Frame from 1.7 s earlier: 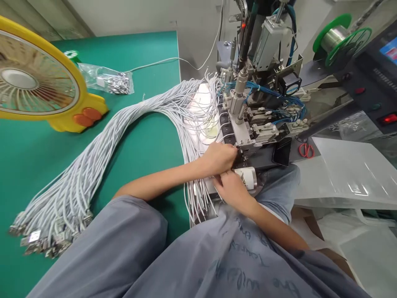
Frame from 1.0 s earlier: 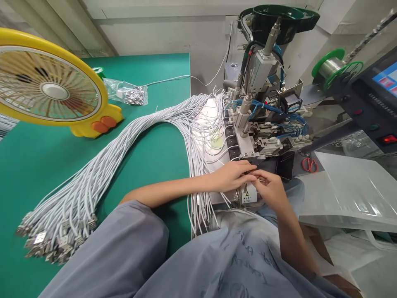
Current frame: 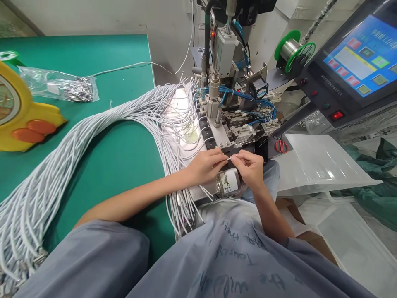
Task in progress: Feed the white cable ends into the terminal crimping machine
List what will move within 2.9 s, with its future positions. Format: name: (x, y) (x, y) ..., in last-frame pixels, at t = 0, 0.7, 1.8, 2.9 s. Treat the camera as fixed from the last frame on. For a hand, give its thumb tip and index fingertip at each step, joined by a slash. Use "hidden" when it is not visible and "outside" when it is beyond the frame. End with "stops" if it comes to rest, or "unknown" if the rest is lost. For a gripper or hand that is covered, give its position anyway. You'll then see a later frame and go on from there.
white cable: (228, 158) (228, 161) (226, 159) (221, 160)
left hand: (227, 161)/(229, 164) (221, 160)/(224, 163) (216, 165)/(225, 160) (215, 166)/(220, 162)
right hand: (232, 157)/(230, 163) (231, 161)/(230, 165) (229, 159)/(229, 162) (224, 158)/(224, 160)

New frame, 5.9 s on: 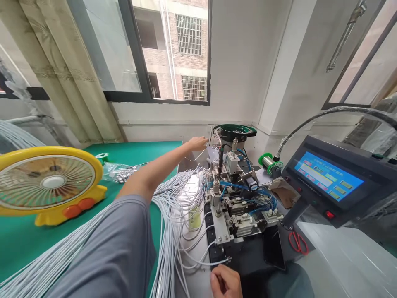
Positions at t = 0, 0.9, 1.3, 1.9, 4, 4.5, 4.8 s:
white cable: (208, 264) (222, 252) (226, 261) (223, 256) hidden hidden hidden
left hand: (207, 147)/(209, 142) (215, 256)/(213, 264) (216, 266)/(214, 273) (214, 270)/(214, 275) unknown
right hand: (211, 275)/(211, 287) (249, 251)/(246, 253) (237, 252)/(242, 265) (242, 285)/outside (236, 289)/outside stops

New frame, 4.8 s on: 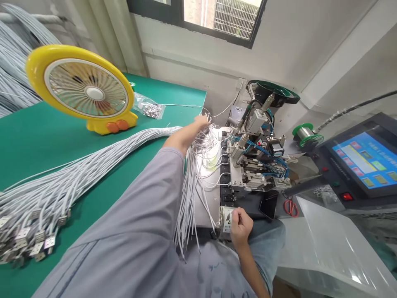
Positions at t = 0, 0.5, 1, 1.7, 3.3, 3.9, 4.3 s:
bundle of white cables: hidden (149, 135) (150, 138) (148, 143) (159, 137) (171, 136) (171, 136)
white cable: hidden hidden hidden hidden (218, 198) (239, 194) (236, 190)
right hand: (235, 212)/(232, 221) (210, 211)/(209, 205) (196, 213)/(192, 203) (201, 186)/(196, 178) (220, 204)/(216, 213) (238, 195)/(238, 192) (237, 191)/(235, 192)

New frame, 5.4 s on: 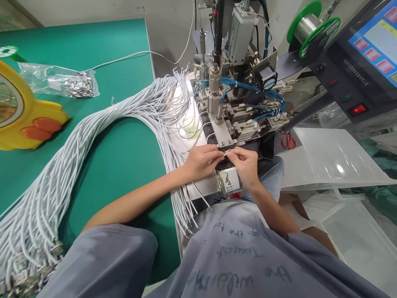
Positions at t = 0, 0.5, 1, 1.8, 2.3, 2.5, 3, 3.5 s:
white cable: (225, 154) (226, 156) (226, 155) (229, 157) (229, 158) (229, 157) (222, 159) (213, 153)
left hand: (223, 155)/(223, 157) (224, 157)/(224, 159) (223, 155)/(224, 157) (218, 161)/(227, 157) (220, 162)/(225, 158) (220, 162)/(225, 158) (212, 165)/(212, 168) (211, 157)/(210, 156)
right hand: (228, 152)/(225, 156) (227, 154)/(229, 163) (228, 153)/(227, 159) (231, 155)/(231, 157) (231, 155)/(231, 157) (231, 155)/(231, 158) (232, 153)/(235, 159) (207, 206)/(205, 205)

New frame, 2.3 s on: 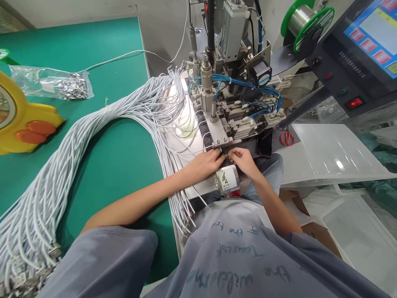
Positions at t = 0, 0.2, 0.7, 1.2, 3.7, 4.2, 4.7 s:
red-handled scissors: (287, 137) (287, 137) (287, 137) (287, 137) hidden (272, 176) (243, 168)
white cable: (226, 156) (225, 156) (218, 158) (209, 151) hidden hidden hidden
white cable: (200, 196) (200, 196) (200, 196) (201, 196) (228, 170) (229, 167) (223, 162)
left hand: (217, 160)/(222, 156) (217, 160)/(221, 157) (209, 164)/(208, 167) (207, 156)/(206, 155) (226, 172)/(229, 170) (226, 171)/(232, 169) (221, 164)/(226, 165)
right hand: (228, 153)/(228, 156) (227, 153)/(228, 156) (229, 151)/(232, 157) (205, 205)/(202, 204) unknown

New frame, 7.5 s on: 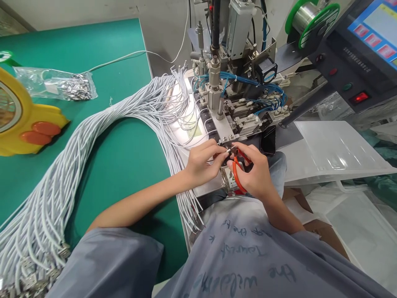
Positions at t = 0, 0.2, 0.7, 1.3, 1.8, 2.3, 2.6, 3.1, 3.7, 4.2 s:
red-handled scissors: (238, 170) (238, 169) (239, 169) (292, 142) (289, 141) (281, 139) stops
white cable: (228, 151) (228, 151) (228, 151) (225, 144) (235, 157) (236, 161) (236, 161) (232, 159) (231, 153) (230, 155)
left hand: (226, 153)/(227, 156) (226, 153)/(227, 156) (225, 152)/(226, 155) (224, 146)/(225, 148) (231, 159)/(234, 159) (227, 161)/(235, 164) (228, 162)/(234, 166) (232, 161)/(233, 164) (229, 155)/(229, 158) (228, 156)/(229, 163)
right hand: (229, 163)/(228, 146) (229, 163)/(227, 147) (229, 163)/(226, 149) (287, 142)/(290, 137) (279, 133)/(275, 132) (239, 163)/(237, 164) (236, 162)/(236, 164) (235, 160)/(235, 162) (240, 155)/(236, 150) (233, 156)/(230, 158)

